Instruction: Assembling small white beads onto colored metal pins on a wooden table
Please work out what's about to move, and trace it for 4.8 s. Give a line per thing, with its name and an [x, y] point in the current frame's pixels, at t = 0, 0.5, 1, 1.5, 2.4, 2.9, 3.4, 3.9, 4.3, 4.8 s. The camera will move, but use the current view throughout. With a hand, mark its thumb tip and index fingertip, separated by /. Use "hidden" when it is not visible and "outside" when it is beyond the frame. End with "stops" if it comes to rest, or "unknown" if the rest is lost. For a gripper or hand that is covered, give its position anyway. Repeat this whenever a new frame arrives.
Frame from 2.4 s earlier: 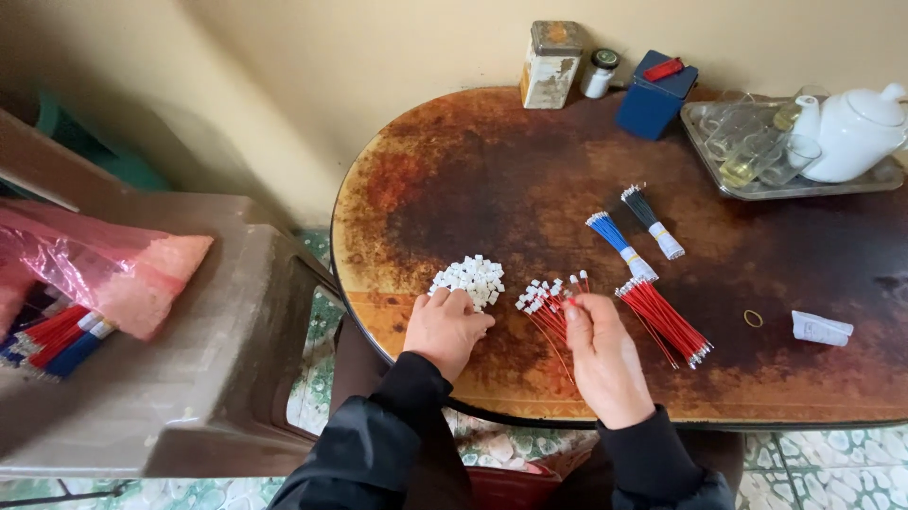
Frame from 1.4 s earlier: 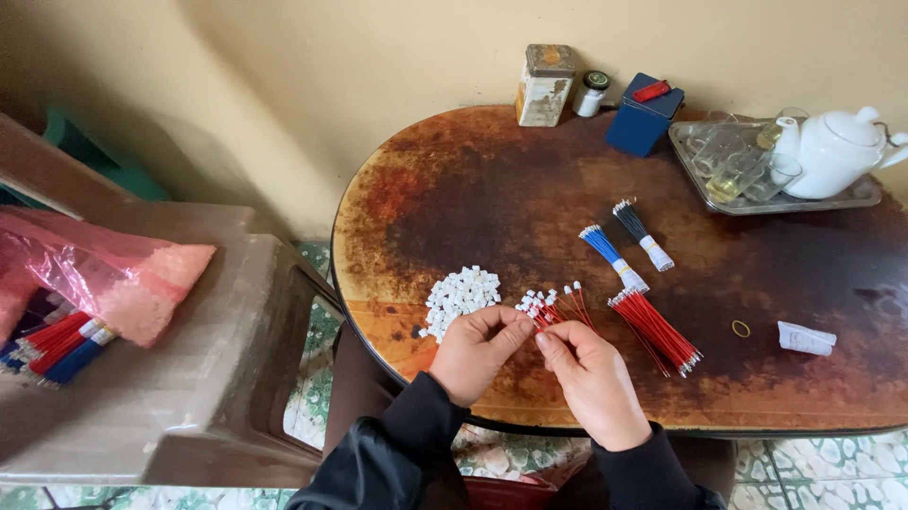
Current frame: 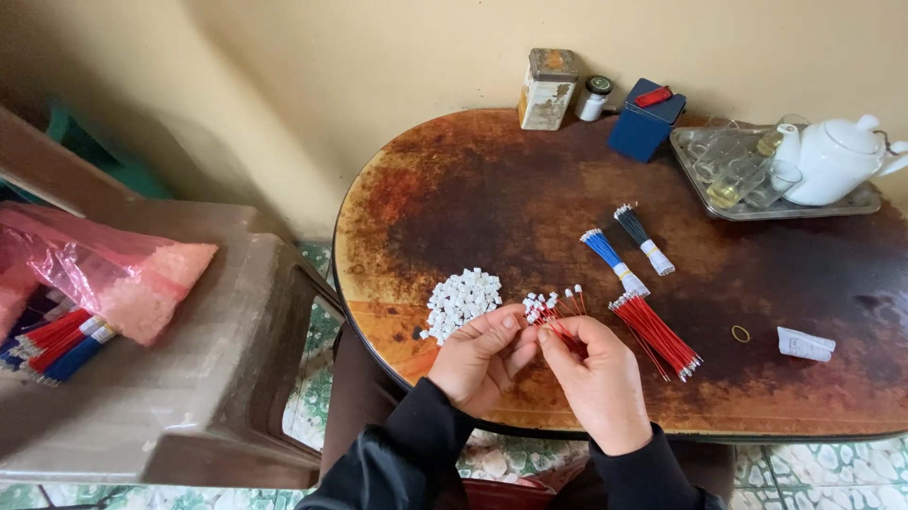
thin bunch of red wires: [563, 336] [559, 334] [556, 337] [559, 336] [557, 339] [552, 330] [568, 319] [562, 331] [546, 338] [547, 348]
left hand: [510, 322]/[520, 309] [514, 331]/[516, 312] [511, 329]/[515, 314] [510, 329]/[511, 314] [522, 330]/[521, 315] [489, 314]/[495, 296] [483, 342]/[482, 325] [493, 329]/[491, 324] [520, 331]/[522, 319] [506, 324]/[513, 314]
right hand: [545, 337]/[542, 342] [542, 338]/[543, 345] [537, 338]/[546, 349] [542, 334]/[548, 336] [544, 338]/[546, 342] [541, 332]/[544, 330] [559, 320]/[558, 313] [562, 333]/[551, 335] [543, 340]/[538, 343] [531, 351]/[532, 340]

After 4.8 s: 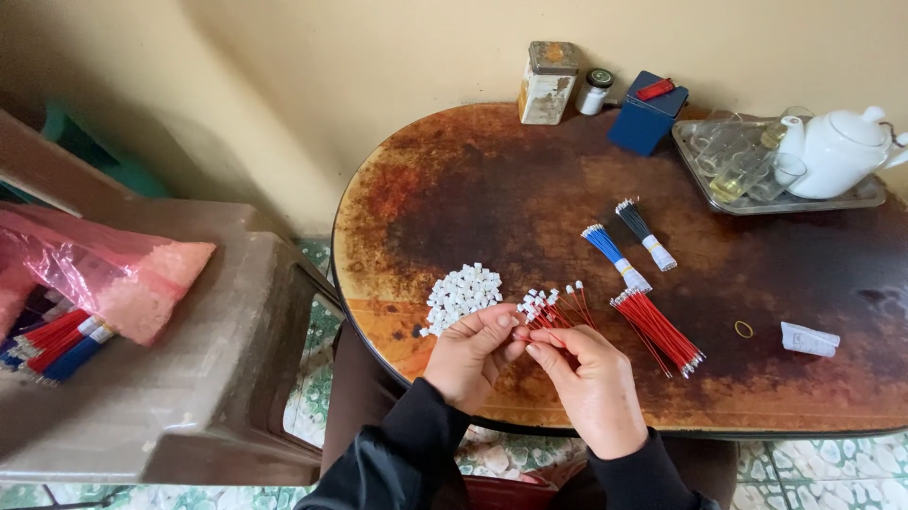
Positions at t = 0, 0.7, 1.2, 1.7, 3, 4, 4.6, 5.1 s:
thin bunch of red wires: [548, 344] [552, 334] [551, 332] [551, 331] [576, 314] [543, 327] stops
left hand: [507, 321]/[513, 310] [509, 321]/[510, 304] [509, 319]/[511, 306] [513, 319]/[512, 308] [477, 327]/[470, 320] [475, 326]/[476, 336] [485, 327]/[475, 322] [484, 314]/[484, 321]
right hand: [531, 348]/[533, 336] [540, 337]/[538, 346] [539, 334]/[539, 341] [540, 330]/[545, 334] [572, 324]/[573, 322] [545, 341]/[538, 327] [542, 340]/[539, 330] [550, 343]/[539, 327]

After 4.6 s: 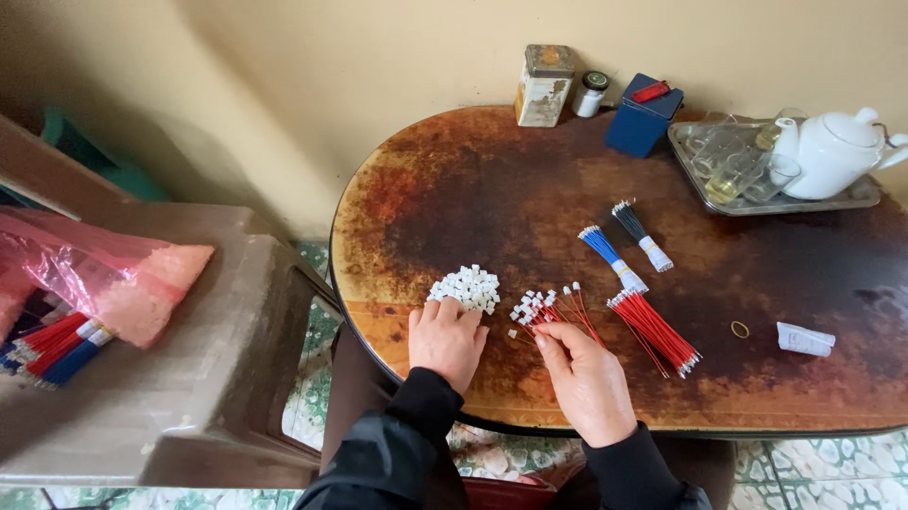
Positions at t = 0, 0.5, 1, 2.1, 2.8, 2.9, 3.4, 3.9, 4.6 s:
left hand: [484, 327]/[473, 323] [482, 315]/[483, 322] [485, 327]/[474, 318] [505, 319]/[514, 321] [507, 322]/[521, 319] [506, 322]/[520, 319] [509, 325]/[524, 323] [516, 327]/[530, 325] [520, 325]/[527, 319]

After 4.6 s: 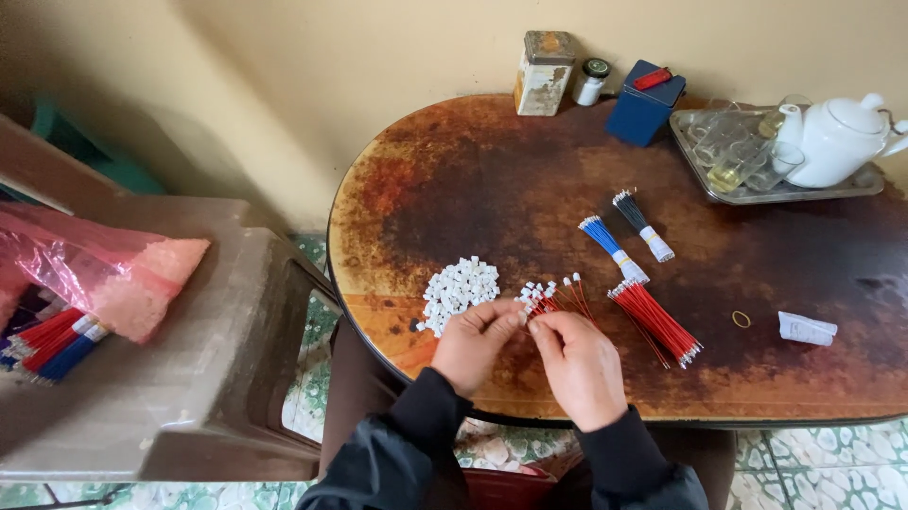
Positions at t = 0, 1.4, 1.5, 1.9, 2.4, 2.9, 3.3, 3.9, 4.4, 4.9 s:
thick bunch of red wires: hidden [652, 294] [656, 292] [668, 287] [699, 280] [564, 335] [548, 344] [556, 329] [579, 326] [579, 332]
left hand: [519, 317]/[526, 311] [658, 363]/[649, 306] [665, 367]/[650, 307] [683, 369]/[658, 310] [638, 328]/[650, 295] [503, 304]/[511, 285] [426, 335]/[413, 312] [476, 316]/[478, 308] [527, 322]/[532, 310] [520, 323]/[527, 310]
right hand: [537, 328]/[535, 328] [658, 303]/[660, 308] [662, 303]/[662, 306] [670, 298]/[664, 299] [705, 292]/[678, 294] [562, 340]/[549, 337] [531, 350]/[537, 367] [534, 337]/[541, 357] [556, 327]/[554, 340] [552, 335]/[552, 334]

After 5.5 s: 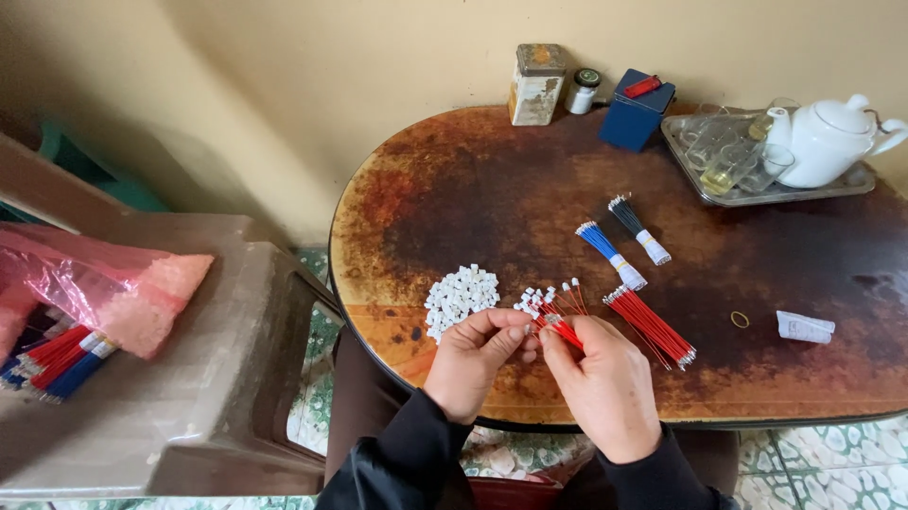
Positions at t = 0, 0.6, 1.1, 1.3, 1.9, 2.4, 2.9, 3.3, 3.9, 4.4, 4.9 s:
thick bunch of red wires: [566, 333] [559, 334] [567, 304] [585, 298] [545, 332] [550, 319] [559, 319] [555, 321] [552, 325] stops
small white connector bead: hidden hidden hidden hidden hidden hidden [527, 313] [515, 317] [509, 317] [514, 320] [520, 322]
left hand: [520, 328]/[528, 323] [524, 330]/[535, 329] [457, 348]/[455, 334] [460, 347]/[457, 338] [493, 335]/[490, 331] [525, 319]/[531, 315] [515, 317]/[520, 308] [505, 315]/[514, 308] [501, 312]/[512, 309] [505, 314]/[513, 316] [511, 314]/[519, 325]
right hand: [548, 333]/[561, 349] [539, 337]/[550, 357] [552, 308]/[560, 321] [568, 291]/[562, 302] [536, 337]/[519, 345] [538, 328]/[536, 338] [541, 323]/[542, 340] [538, 327]/[534, 338] [536, 330]/[552, 353] stops

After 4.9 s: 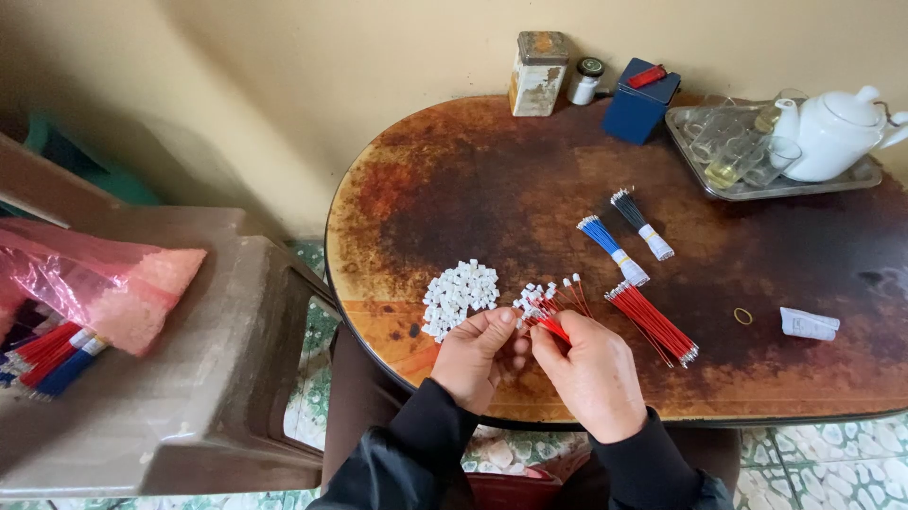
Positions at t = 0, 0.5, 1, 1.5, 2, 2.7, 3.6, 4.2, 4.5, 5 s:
thick bunch of red wires: [553, 327] [550, 327] [578, 293] [580, 301] [557, 318] [550, 316] [562, 312] [552, 320] stops
small white connector bead: hidden hidden hidden hidden [528, 319] hidden [522, 309] [509, 319] [513, 320] [517, 319]
left hand: [512, 313]/[520, 324] [518, 314]/[525, 318] [465, 333]/[465, 320] [474, 320]/[467, 323] [520, 318]/[527, 312] [515, 314]/[520, 322] [518, 315]/[520, 298] [515, 325]/[516, 314] [514, 326]/[518, 314] [506, 322]/[510, 309]
right hand: [539, 331]/[560, 353] [533, 327]/[547, 349] [561, 295]/[569, 306] [568, 301]/[569, 315] [544, 315]/[559, 341] [533, 322]/[542, 330] [547, 314]/[547, 325] [534, 326]/[537, 343] [535, 330]/[533, 346] [535, 334]/[542, 349]

